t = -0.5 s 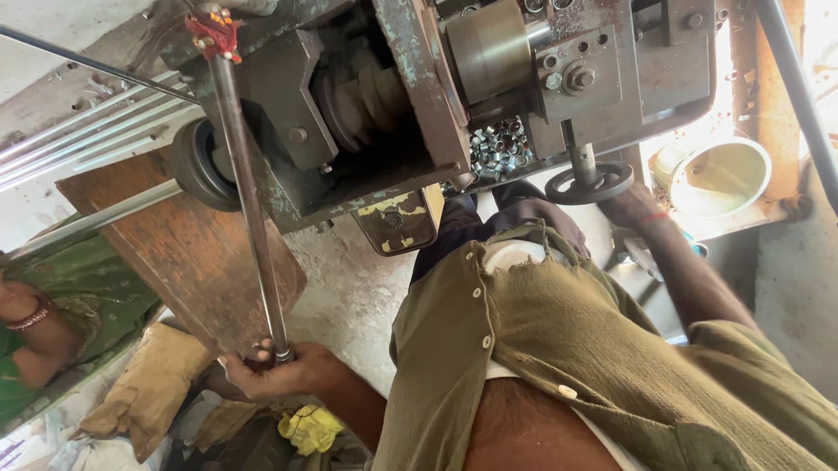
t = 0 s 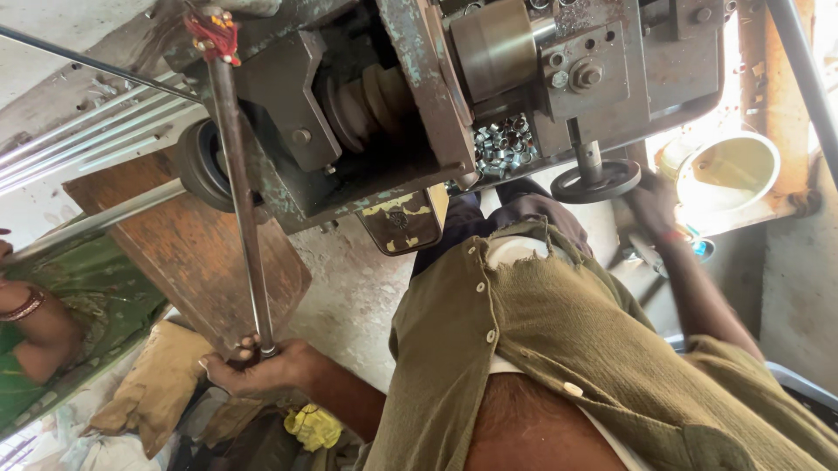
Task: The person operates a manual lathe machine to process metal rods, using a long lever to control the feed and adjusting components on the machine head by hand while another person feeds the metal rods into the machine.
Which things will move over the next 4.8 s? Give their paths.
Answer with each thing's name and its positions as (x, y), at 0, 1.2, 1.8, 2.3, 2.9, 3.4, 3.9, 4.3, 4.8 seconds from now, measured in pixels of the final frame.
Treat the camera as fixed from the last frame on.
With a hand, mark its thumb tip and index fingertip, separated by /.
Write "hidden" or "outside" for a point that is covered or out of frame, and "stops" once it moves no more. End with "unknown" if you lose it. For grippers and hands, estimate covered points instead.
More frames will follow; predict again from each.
right hand: (607, 186)/(598, 184) (663, 173)/(628, 207) (576, 219)/(566, 228) (559, 206)/(560, 209) (640, 174)/(613, 191) (664, 158)/(621, 189) (559, 199)/(560, 201) (563, 215)/(562, 212) (583, 201)/(582, 185)

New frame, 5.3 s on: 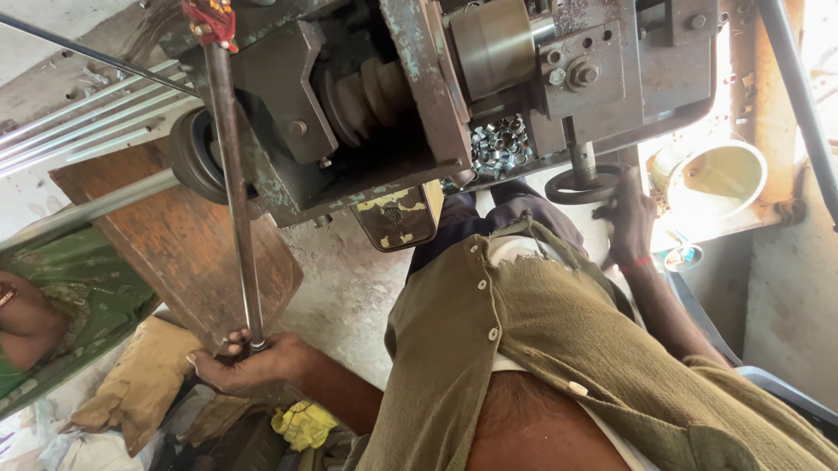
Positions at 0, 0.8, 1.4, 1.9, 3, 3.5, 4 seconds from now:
left hand: (196, 358)/(210, 350) (198, 358)/(212, 349) (199, 357)/(211, 348) (224, 360)/(224, 349) (197, 356)/(215, 350) stops
right hand: (630, 178)/(602, 188) (660, 165)/(625, 205) (578, 192)/(577, 194) (580, 184)/(580, 181) (659, 163)/(615, 178) (663, 159)/(624, 195) (601, 180)/(595, 187)

